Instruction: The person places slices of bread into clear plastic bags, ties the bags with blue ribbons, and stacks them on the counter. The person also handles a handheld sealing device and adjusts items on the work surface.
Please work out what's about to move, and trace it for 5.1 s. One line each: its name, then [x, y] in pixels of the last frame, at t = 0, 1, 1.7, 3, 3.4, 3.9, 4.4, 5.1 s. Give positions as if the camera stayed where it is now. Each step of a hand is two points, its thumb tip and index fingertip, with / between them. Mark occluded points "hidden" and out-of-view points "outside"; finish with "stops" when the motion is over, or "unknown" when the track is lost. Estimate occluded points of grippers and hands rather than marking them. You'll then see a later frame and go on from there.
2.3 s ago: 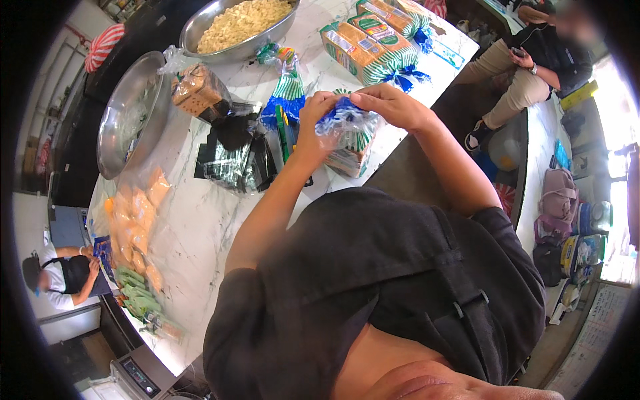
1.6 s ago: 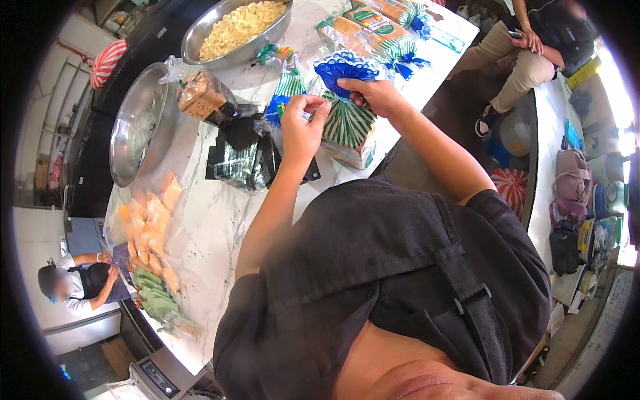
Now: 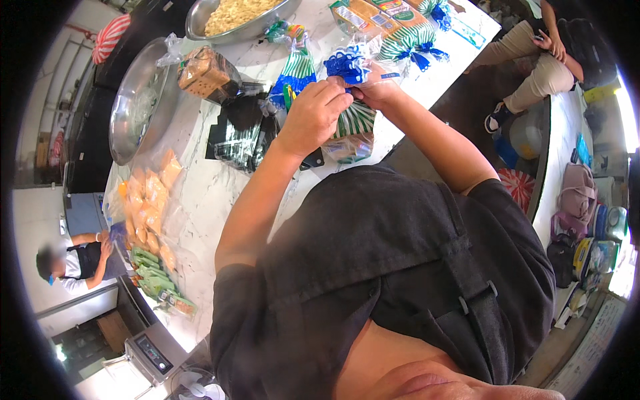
bread loaf in green-striped bag with blue top: [351, 112] [338, 104] [342, 99] stops
black and clear plastic bag: hidden hidden hidden [265, 138] [236, 153] [250, 137] [264, 159] [294, 161]
bunch of plastic trimming scraps: hidden hidden hidden [213, 140] [171, 168] [172, 182] hidden hidden
left hand: [340, 106]/[348, 100] [296, 138]/[279, 120] [284, 145]/[282, 132] [206, 159]/[210, 157] [151, 182]/[152, 172] [158, 208]/[159, 200] [215, 208]/[193, 192] [213, 198]/[215, 197]
right hand: [336, 78]/[338, 75] [356, 92]/[369, 38] [362, 149]/[368, 110] [335, 195]/[327, 182] [246, 176]/[242, 154] [243, 156]/[251, 156] [242, 200]/[253, 197] [228, 182]/[232, 178]

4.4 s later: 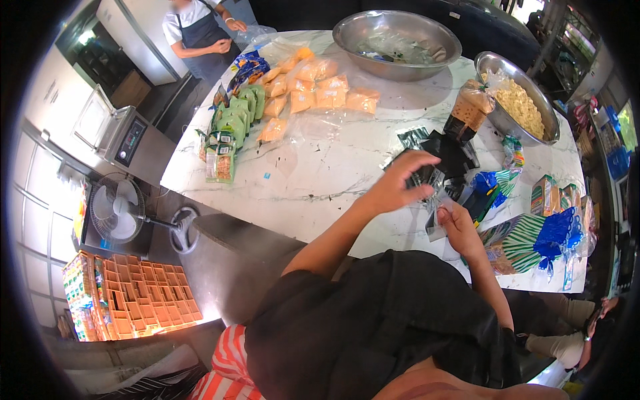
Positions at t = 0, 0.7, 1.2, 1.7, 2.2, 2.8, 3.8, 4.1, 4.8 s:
black and clear plastic bag: [428, 195] [451, 226] [418, 205] [425, 202] [421, 225] [442, 232] [455, 268] [454, 278] [452, 277]
left hand: [428, 189]/[431, 162] [462, 195]/[457, 193] [463, 187]/[447, 180] [451, 153]/[443, 164] [471, 183]/[460, 191] [502, 212]/[489, 220] [511, 245]/[499, 255] [518, 262]/[503, 270] [518, 265]/[507, 272]
right hand: [440, 211]/[440, 217] [473, 201]/[479, 204] [477, 198]/[483, 180] [482, 209]/[487, 204] [480, 210]/[481, 200] [505, 246]/[512, 243] [524, 295]/[534, 289] [519, 295]/[525, 288] [516, 295]/[524, 288]

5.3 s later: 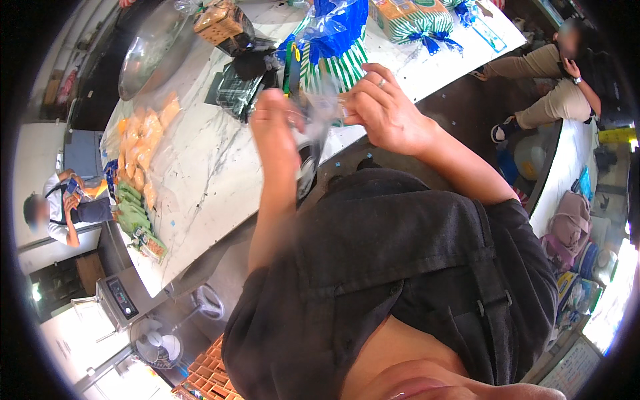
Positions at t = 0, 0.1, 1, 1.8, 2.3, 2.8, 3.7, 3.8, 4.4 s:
black and clear plastic bag: [314, 135] [288, 118] [337, 155] [350, 142] [359, 134] [379, 136] [419, 137] [421, 137] [466, 110]
left hand: [262, 90]/[275, 106] [237, 89]/[249, 100] [328, 117]/[324, 121] [340, 118]/[335, 124] [318, 118]/[318, 120] [313, 105]/[309, 93] [384, 124]/[394, 102] [402, 131]/[415, 111] [394, 120]/[388, 106]
right hand: [350, 118]/[355, 108] [356, 115]/[361, 104] [336, 126]/[342, 123] [364, 122]/[365, 122] [403, 100]/[406, 83] [400, 118]/[407, 112] [421, 119]/[415, 115] [422, 120]/[416, 116] [542, 88]/[519, 96]

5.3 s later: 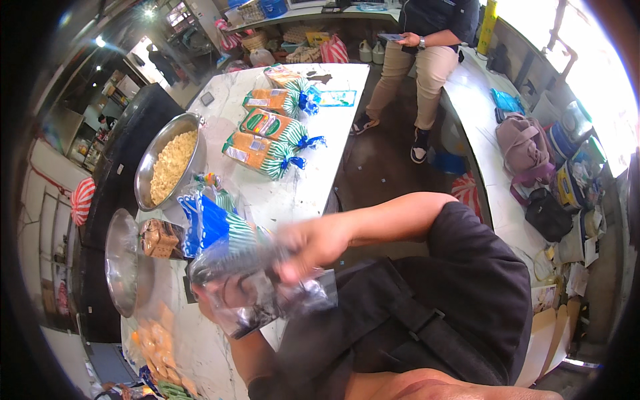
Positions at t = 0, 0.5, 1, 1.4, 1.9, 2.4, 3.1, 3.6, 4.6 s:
black and clear plastic bag: [255, 288] [260, 287] [267, 265] [297, 268] [311, 212] [287, 237] [288, 261] [323, 219] [352, 239]
left hand: [203, 280]/[213, 254] [201, 269]/[210, 238] [207, 252]/[202, 223] [250, 257]/[259, 227] [269, 246]/[296, 225] [244, 266]/[269, 237] [252, 283]/[277, 260] [242, 255]/[271, 232] [290, 271]/[298, 255]
right hand: [281, 281]/[282, 286] [294, 281]/[250, 291] [272, 239]/[244, 252] [303, 174]/[268, 177] [350, 163]/[304, 170] [326, 168]/[269, 185] [324, 192]/[275, 202] [364, 170]/[328, 171] [374, 206]/[344, 216]

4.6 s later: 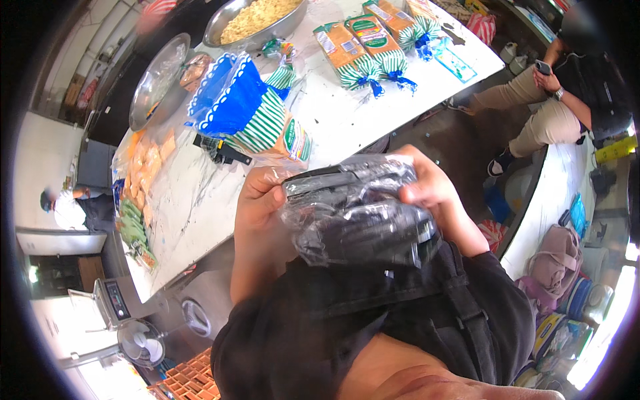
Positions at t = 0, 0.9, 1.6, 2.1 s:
black and clear plastic bag: [358, 210] [376, 129] [323, 133] [331, 146]
left hand: [276, 196]/[298, 182] [340, 121]/[348, 120] [297, 113]/[300, 119] [310, 135]/[309, 137]
right hand: [404, 200]/[372, 180] [407, 64]/[405, 68] outside [325, 1]/outside

